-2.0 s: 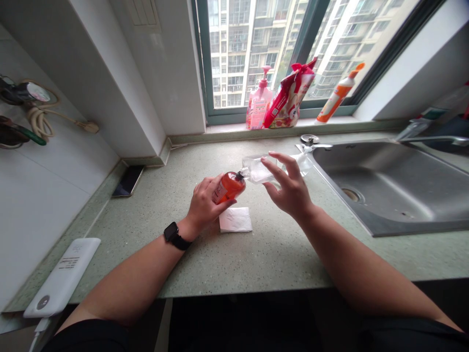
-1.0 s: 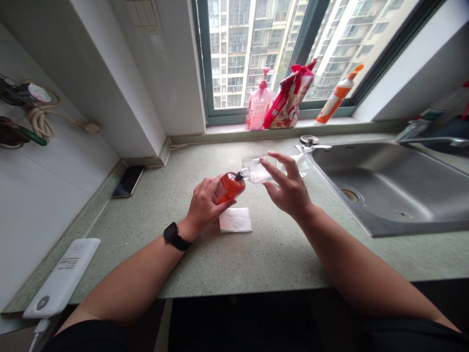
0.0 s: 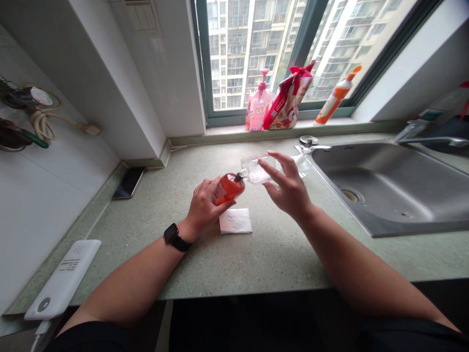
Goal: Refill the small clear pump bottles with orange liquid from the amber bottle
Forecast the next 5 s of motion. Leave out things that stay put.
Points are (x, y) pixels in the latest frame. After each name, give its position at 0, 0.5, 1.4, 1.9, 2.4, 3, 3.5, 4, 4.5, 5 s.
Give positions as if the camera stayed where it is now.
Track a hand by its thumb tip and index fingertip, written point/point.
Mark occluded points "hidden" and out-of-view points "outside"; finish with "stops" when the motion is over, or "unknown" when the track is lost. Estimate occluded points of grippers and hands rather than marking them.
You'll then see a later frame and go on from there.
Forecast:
small clear square bottle: (259, 170) (258, 170) (256, 169) (256, 168) (256, 168) (255, 167) (254, 167) (252, 167) (248, 166) (246, 165)
right hand: (268, 179)/(261, 161) (268, 179)/(259, 161) (267, 178)/(257, 162) (267, 178)/(257, 161) (268, 178)/(256, 162) (269, 177)/(255, 161) (269, 177)/(255, 161) (266, 176)/(251, 161) (263, 175)/(246, 161) (262, 174)/(243, 160)

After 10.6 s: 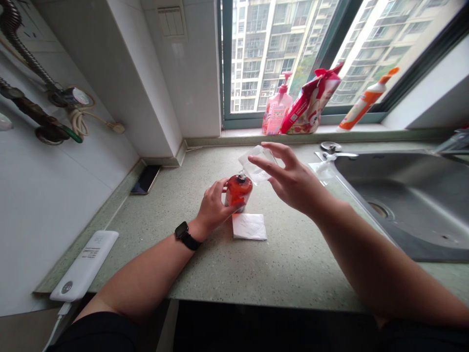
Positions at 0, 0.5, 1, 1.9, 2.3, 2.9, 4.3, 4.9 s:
right hand: (275, 173)/(247, 159) (271, 178)/(247, 160) (261, 183)/(246, 161) (262, 182)/(246, 160) (261, 182)/(259, 145) stops

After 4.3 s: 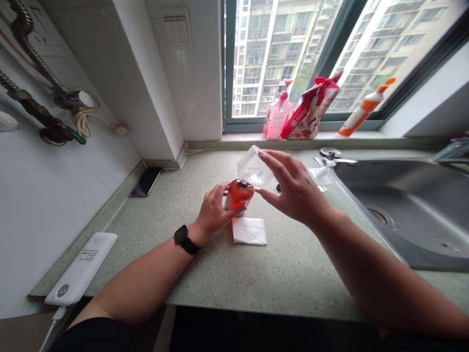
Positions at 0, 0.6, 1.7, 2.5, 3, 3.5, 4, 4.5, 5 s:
small clear square bottle: (255, 167) (254, 168) (251, 168) (244, 169) (241, 169) stops
right hand: (260, 186)/(258, 152) (261, 186)/(258, 151) (258, 186)/(253, 154) (253, 187)/(243, 156) (252, 186)/(237, 159) (252, 186)/(236, 159) (251, 187)/(233, 161) stops

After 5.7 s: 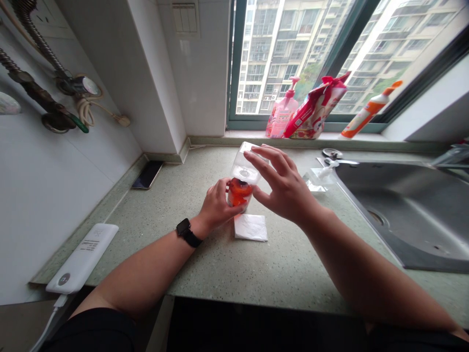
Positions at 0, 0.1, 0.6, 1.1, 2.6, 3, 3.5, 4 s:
amber bottle of orange liquid: (240, 195) (239, 195) (240, 194) (236, 190) (224, 176) stops
small clear square bottle: (247, 164) (248, 164) (256, 164) (273, 155) (246, 192) (246, 193) (247, 194) (244, 197)
white pump head with tube: hidden hidden hidden hidden (295, 189) (295, 192) (299, 181) (284, 189)
right hand: (257, 183)/(244, 152) (257, 183)/(245, 151) (257, 182)/(260, 146) (270, 174)/(285, 138) (281, 187)/(278, 178) (297, 194)/(299, 190) (294, 186)/(297, 183) (284, 193)/(283, 187)

